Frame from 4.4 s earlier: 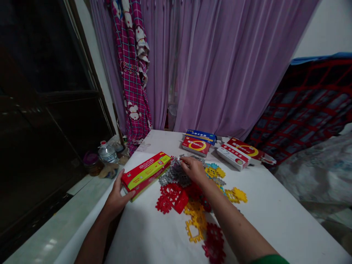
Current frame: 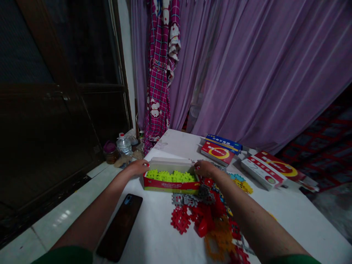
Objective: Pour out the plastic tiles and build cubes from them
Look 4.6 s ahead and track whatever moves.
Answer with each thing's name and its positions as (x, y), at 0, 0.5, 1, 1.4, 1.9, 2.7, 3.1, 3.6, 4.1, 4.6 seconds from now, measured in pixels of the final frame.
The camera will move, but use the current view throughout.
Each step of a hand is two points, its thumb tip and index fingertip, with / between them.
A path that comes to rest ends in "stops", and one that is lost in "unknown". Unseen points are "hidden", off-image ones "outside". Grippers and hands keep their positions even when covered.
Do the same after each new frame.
long red and lime-green cardboard box: (171, 179) (177, 163) (206, 155) (215, 154) (205, 143) (173, 140) stops
heap of lime-green plastic tiles: (171, 176) (178, 166) (208, 182) (207, 192) (207, 192) (197, 181) (203, 190) (207, 182) (202, 186) (210, 186)
left hand: (147, 168)/(148, 166) (154, 158)/(154, 158) (183, 161)/(181, 153) (190, 157)/(189, 148) (182, 140)/(181, 135) (198, 194)/(195, 180) (197, 229)/(197, 200) (214, 234)/(218, 211) (196, 201)/(192, 184) (202, 227)/(195, 197)
right hand: (196, 173)/(194, 172) (207, 158)/(204, 156) unknown

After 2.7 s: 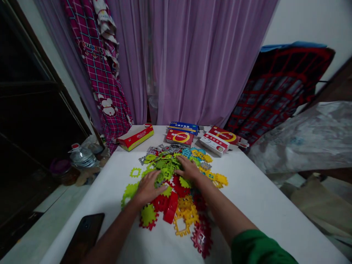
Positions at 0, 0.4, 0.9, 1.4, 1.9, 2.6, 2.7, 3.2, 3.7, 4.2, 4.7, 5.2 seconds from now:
heap of lime-green plastic tiles: (159, 175) (164, 181) (167, 171) (165, 176) (168, 174) (165, 169) stops
left hand: (165, 186)/(162, 172) (167, 219)/(164, 191) (182, 216)/(184, 193) (165, 192)/(160, 177) (172, 213)/(164, 188) (159, 198)/(158, 190) (159, 198)/(158, 190) (161, 197)/(163, 189) (158, 193)/(157, 186) (159, 194)/(159, 186) (186, 224)/(179, 192) (181, 198)/(176, 181)
right hand: (176, 171)/(175, 157) (207, 213)/(213, 194) (195, 174)/(195, 164) (181, 181)/(178, 168) (191, 216)/(188, 195) (204, 180)/(203, 172) (203, 179)/(201, 175) (244, 183)/(243, 181) (242, 188)/(243, 183) (234, 186)/(235, 182) (190, 176)/(193, 169) (226, 180)/(227, 174)

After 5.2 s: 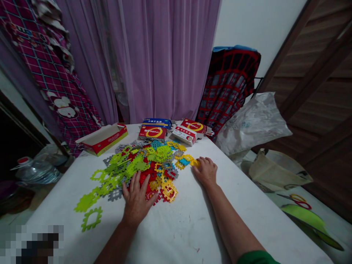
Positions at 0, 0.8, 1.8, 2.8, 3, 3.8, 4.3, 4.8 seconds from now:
solid yellow square tile: (194, 163) (192, 174) stops
yellow open-frame tile: (188, 158) (188, 158) (189, 157) (217, 163) stops
left hand: (154, 191)/(148, 175) (147, 188)/(146, 176) (145, 187)/(145, 176) stops
right hand: (195, 166)/(196, 161) (197, 171)/(196, 173) (194, 163)/(189, 156) (218, 169)/(220, 162) (218, 168)/(221, 164) (217, 167)/(223, 166) (209, 172)/(214, 169) (202, 169)/(207, 165)

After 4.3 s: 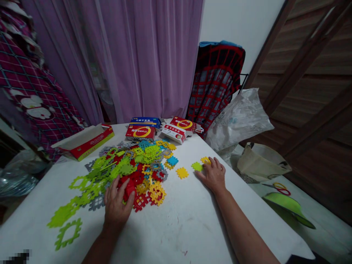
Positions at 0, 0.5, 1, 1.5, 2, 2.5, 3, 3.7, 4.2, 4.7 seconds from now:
solid blue square tile: (173, 161) (173, 161) (172, 161) (182, 158) stops
dark yellow window tile: hidden hidden hidden (169, 165) (169, 165) (169, 165) (167, 163) (174, 186) stops
right hand: (198, 170)/(203, 166) (191, 168)/(196, 163) (173, 164)/(176, 164) (188, 159)/(190, 156) (189, 161)/(190, 160) (218, 163)/(216, 168) (217, 163)/(215, 168) (217, 164)/(215, 169) (215, 166)/(214, 171) (214, 168)/(215, 171)

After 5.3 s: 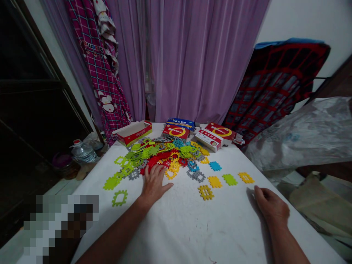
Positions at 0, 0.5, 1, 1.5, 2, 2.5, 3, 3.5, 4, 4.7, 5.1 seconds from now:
solid yellow square tile: (215, 182) (215, 182) (215, 182) (215, 182) (215, 182) (215, 182) (215, 182) (214, 181) (213, 181) (227, 166) (228, 165)
dark yellow window tile: (206, 192) (206, 192) (206, 192) (206, 192) (206, 192) (206, 192) (206, 190) (205, 166) stops
yellow open-frame tile: (171, 173) (174, 182) (176, 184) (189, 185) (190, 184) (192, 185) (190, 185) (191, 185) (192, 186) (194, 189) (204, 191)
left hand: (169, 181)/(166, 168) (174, 182)/(174, 184) (176, 189)/(178, 184) (189, 183)/(188, 178) (190, 190)/(187, 180) (190, 190)/(188, 179) (189, 190)/(187, 178) (189, 190)/(188, 179) (190, 191)/(189, 180) (192, 194)/(192, 182) (202, 196)/(202, 184)
right hand: (255, 188)/(254, 192) (255, 188)/(254, 192) (255, 187)/(253, 191) (255, 187)/(253, 192) (255, 187)/(253, 192) (230, 188)/(232, 192) (208, 196)/(212, 193) (208, 167)/(211, 169) (211, 184)/(217, 182) (236, 165)/(237, 166) (246, 182)/(250, 179)

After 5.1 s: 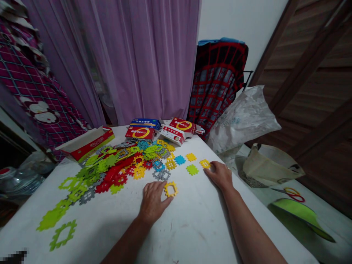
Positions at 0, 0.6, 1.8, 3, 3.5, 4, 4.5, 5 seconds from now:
yellow open-frame tile: (205, 164) (180, 178) stops
yellow open-frame tile: (171, 189) (169, 188) (180, 178) stops
yellow window tile: (139, 172) (139, 172) (139, 172) (149, 189) (151, 189) (154, 190) (179, 177) (179, 178)
left hand: (168, 196)/(167, 183) (166, 195)/(163, 185) (181, 185)/(174, 175) (146, 196)/(146, 183) (151, 197)/(146, 188) (153, 197)/(151, 187) (180, 184)/(174, 176) (181, 185)/(174, 176)
right hand: (206, 168)/(210, 164) (182, 183)/(185, 178) (203, 177)/(203, 178) stops

